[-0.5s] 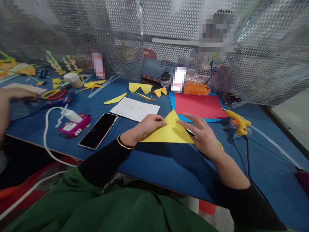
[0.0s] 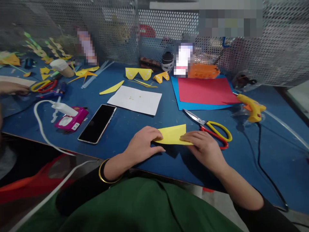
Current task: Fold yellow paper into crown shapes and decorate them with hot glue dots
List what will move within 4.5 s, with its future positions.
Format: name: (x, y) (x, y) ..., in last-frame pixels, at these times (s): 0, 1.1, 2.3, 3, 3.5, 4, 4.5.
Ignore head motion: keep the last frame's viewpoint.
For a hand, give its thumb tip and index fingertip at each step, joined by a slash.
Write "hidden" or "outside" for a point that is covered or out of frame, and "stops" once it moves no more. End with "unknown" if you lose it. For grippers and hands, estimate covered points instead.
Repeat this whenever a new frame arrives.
left hand: (165, 149)/(163, 141) (172, 128)/(172, 129) (173, 128)/(172, 129) (179, 146)/(181, 134) (172, 157)/(172, 135) (154, 152)/(152, 133) (159, 138)/(159, 129)
right hand: (187, 142)/(180, 140) (186, 133)/(189, 128) (187, 133)/(183, 127) (181, 138)/(182, 128) (181, 140)/(182, 128) (180, 140)/(182, 128) (185, 137)/(181, 128)

